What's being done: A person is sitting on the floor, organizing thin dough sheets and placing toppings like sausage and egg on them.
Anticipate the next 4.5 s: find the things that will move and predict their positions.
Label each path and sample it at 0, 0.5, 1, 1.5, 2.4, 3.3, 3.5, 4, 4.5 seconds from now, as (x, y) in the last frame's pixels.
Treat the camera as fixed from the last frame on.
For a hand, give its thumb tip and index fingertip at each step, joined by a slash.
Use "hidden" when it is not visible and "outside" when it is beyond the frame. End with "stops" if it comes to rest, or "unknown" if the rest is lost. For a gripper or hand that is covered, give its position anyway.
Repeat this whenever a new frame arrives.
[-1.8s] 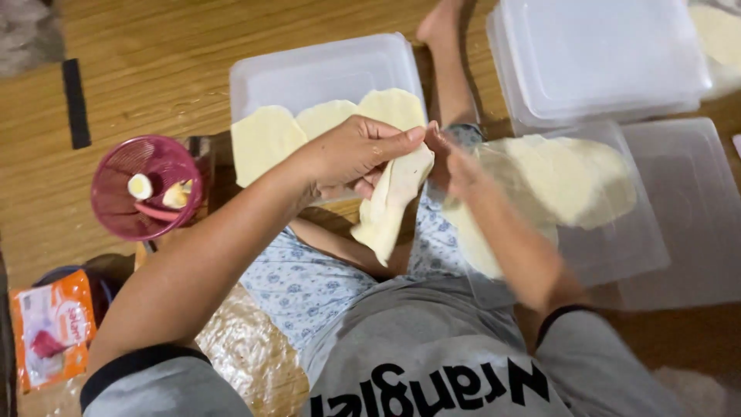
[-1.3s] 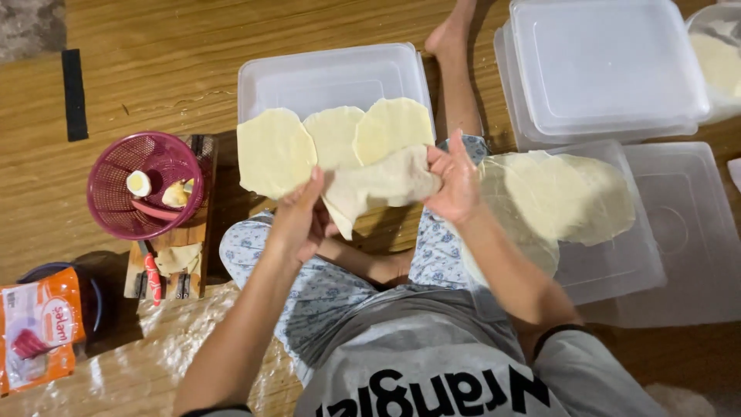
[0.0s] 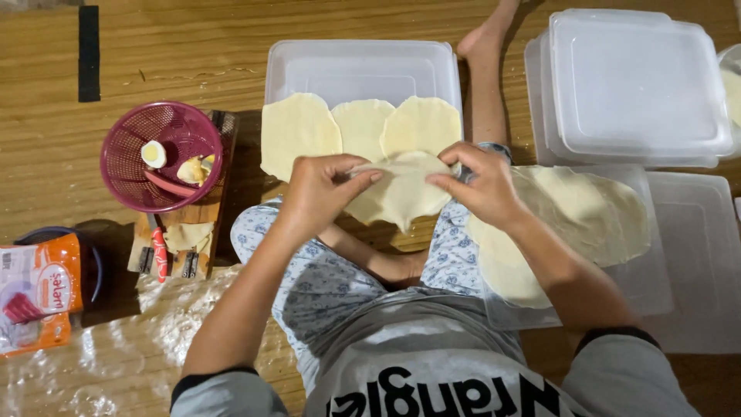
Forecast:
thin round dough sheet: (399, 189) (387, 157) (367, 41) (356, 81) (408, 80) stops
thin round dough sheet: (515, 264) (515, 264) (515, 264) (515, 264) (515, 264) (515, 264) (545, 264) (546, 266) (540, 268)
left hand: (377, 182)/(375, 174) (352, 157)/(356, 152) (327, 50)/(330, 25) (322, 122)/(332, 100) (351, 129)/(342, 89) (497, 209)/(525, 187) (527, 235)/(526, 197) (521, 242)/(525, 229) (516, 229)/(515, 224)
right hand: (427, 181)/(435, 171) (432, 147)/(423, 133) (403, 48)/(396, 35) (390, 113)/(379, 100) (532, 238)/(531, 236) (548, 207)/(543, 211) (536, 214)/(533, 208) (537, 216)/(538, 220) (534, 222)/(532, 220)

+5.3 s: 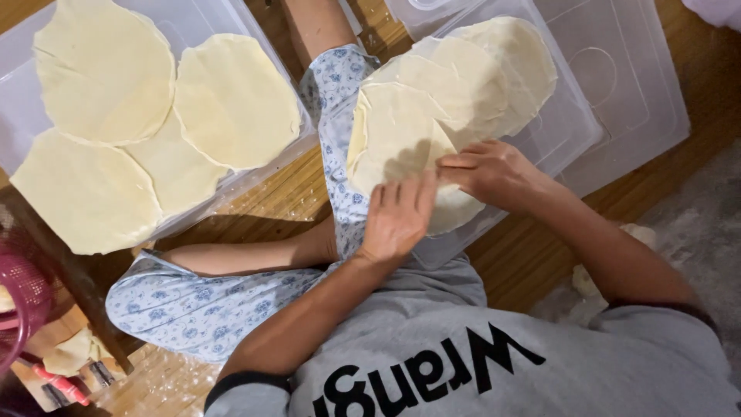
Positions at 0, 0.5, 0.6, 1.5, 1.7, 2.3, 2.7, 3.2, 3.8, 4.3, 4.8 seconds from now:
thin round dough sheet: (452, 203) (514, 194) (548, 209) (328, 236) (319, 234) (321, 190) (298, 225) (267, 143) (226, 74) (180, 9) (197, 28)
left hand: (428, 187)/(431, 166) (476, 246)/(478, 242) (484, 230)/(500, 226) (312, 162)/(336, 211) (284, 169)/(305, 217) (252, 219)/(273, 188) (282, 245)/(297, 214) (215, 170)/(210, 141) (156, 93)/(158, 102) (161, 53)/(150, 30) (195, 95)/(181, 59)
right hand: (454, 178)/(438, 173) (569, 214)/(539, 206) (605, 205)/(568, 196) (344, 183)/(347, 163) (322, 246)/(343, 231) (350, 156)/(356, 163) (333, 198)/(296, 167) (291, 124)/(285, 116) (250, 15)/outside (230, 11)/outside (261, 63)/(246, 50)

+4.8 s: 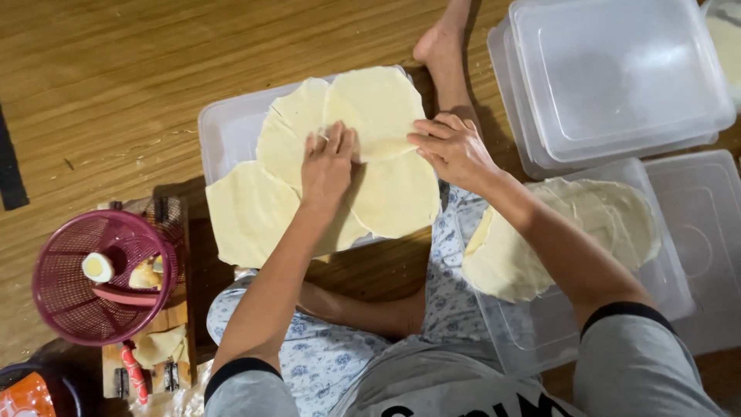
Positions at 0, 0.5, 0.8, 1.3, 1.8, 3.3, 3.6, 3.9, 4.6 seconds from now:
thin round dough sheet: (506, 255) (506, 255) (506, 255) (506, 255) (554, 241) (546, 255) (551, 269) (533, 308) (458, 298)
left hand: (349, 154)/(352, 128) (381, 144)/(346, 107) (376, 143)/(340, 105) (525, 210)/(520, 174) (516, 194)/(514, 196) (519, 267)/(524, 258) (516, 293)/(516, 287) (508, 288)/(508, 291) (415, 272)/(431, 248)
right hand: (416, 149)/(408, 137) (548, 148)/(560, 117) (602, 221)/(605, 212) (530, 207)/(534, 200) (526, 205)/(531, 194) (527, 250)/(525, 243) (530, 293)/(526, 285) (533, 313)/(530, 308) (492, 302)/(481, 270)

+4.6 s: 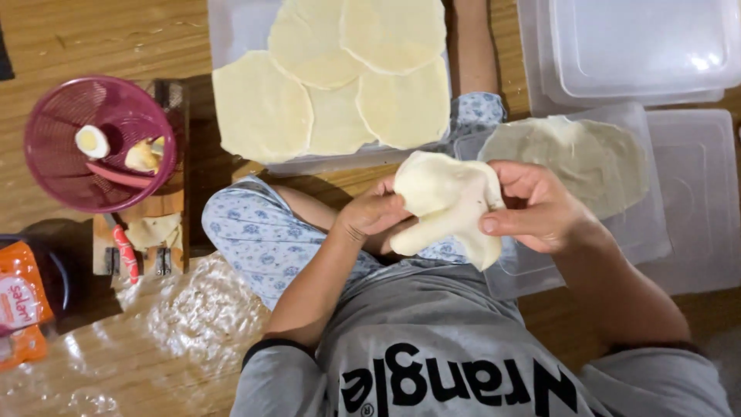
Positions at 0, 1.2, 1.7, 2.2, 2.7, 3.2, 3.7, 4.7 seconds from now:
thin round dough sheet: (448, 206) (420, 193) (370, 165) (281, 118) outside (215, 18) (206, 24) (194, 21)
clear plastic lid with dough stack: (565, 199) (565, 199) (565, 199) (565, 199) (565, 199) (565, 199) (565, 199) (562, 155)
left hand: (402, 204)/(422, 183) (387, 220)/(390, 200) (327, 174)/(337, 135) (224, 128)/(228, 129) outside (189, 67)/(187, 37) (194, 79)/(179, 36) (433, 140)/(448, 112)
right hand: (481, 229)/(474, 197) (430, 185)/(426, 186) (408, 143)/(412, 127) (322, 108)/(314, 84) outside (249, 36)/(231, 22) (237, 71)/(226, 49) (659, 211)/(673, 212)

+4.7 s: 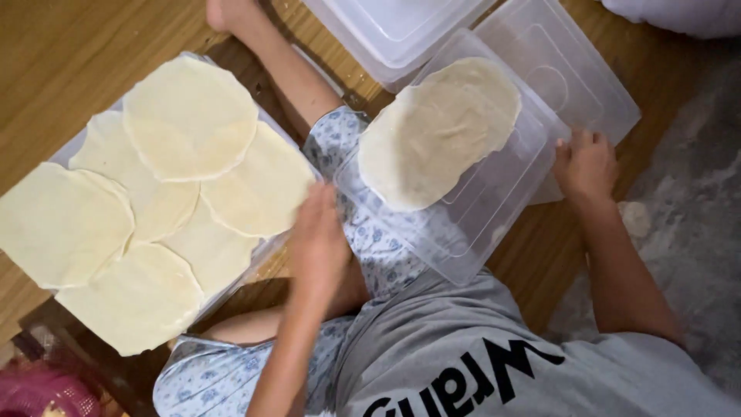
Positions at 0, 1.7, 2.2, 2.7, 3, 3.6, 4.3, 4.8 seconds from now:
clear plastic lid with dough stack: (452, 156) (456, 206) stops
red-handled knife: outside outside outside outside (161, 382) (260, 321) (273, 346) (251, 306)
left hand: (334, 217)/(331, 187) (383, 244)/(373, 223) outside outside outside outside outside outside

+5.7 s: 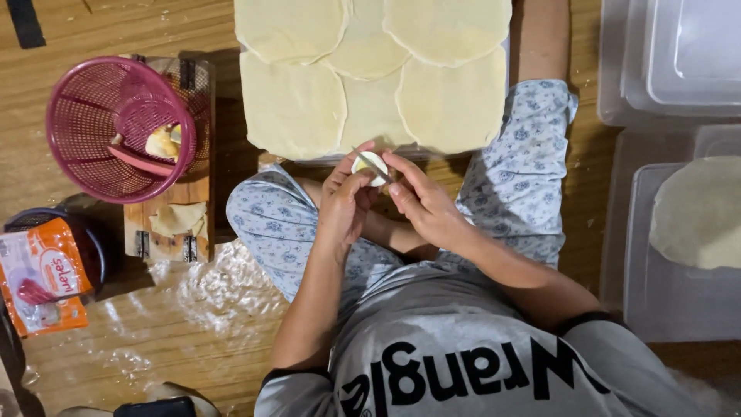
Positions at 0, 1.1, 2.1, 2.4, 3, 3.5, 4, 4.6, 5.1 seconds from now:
red-handled knife: (384, 176) (380, 175) (415, 118) (408, 116) (403, 118) (369, 168) (377, 168) (451, 134) (498, 118)
boiled egg half: (369, 168) (367, 168) (337, 120) (334, 125) (324, 126) (357, 156) (363, 157) (409, 148) (426, 121)
boiled egg slice: hidden hidden hidden hidden hidden hidden hidden (429, 123) (457, 116)
left hand: (369, 176)/(369, 143) (365, 177)/(366, 146) (348, 120)/(353, 112) (346, 123)/(350, 117) (350, 128)/(334, 105) (361, 174)/(362, 129) (368, 171)/(368, 131) (407, 145)/(411, 117) (442, 119)/(444, 108)
right hand: (395, 186)/(385, 157) (387, 180)/(373, 147) (393, 122)/(372, 103) (393, 123)/(370, 108) (411, 136)/(395, 103) (386, 183)/(369, 153) (388, 180)/(370, 148) (460, 141)/(439, 114) (490, 124)/(467, 92)

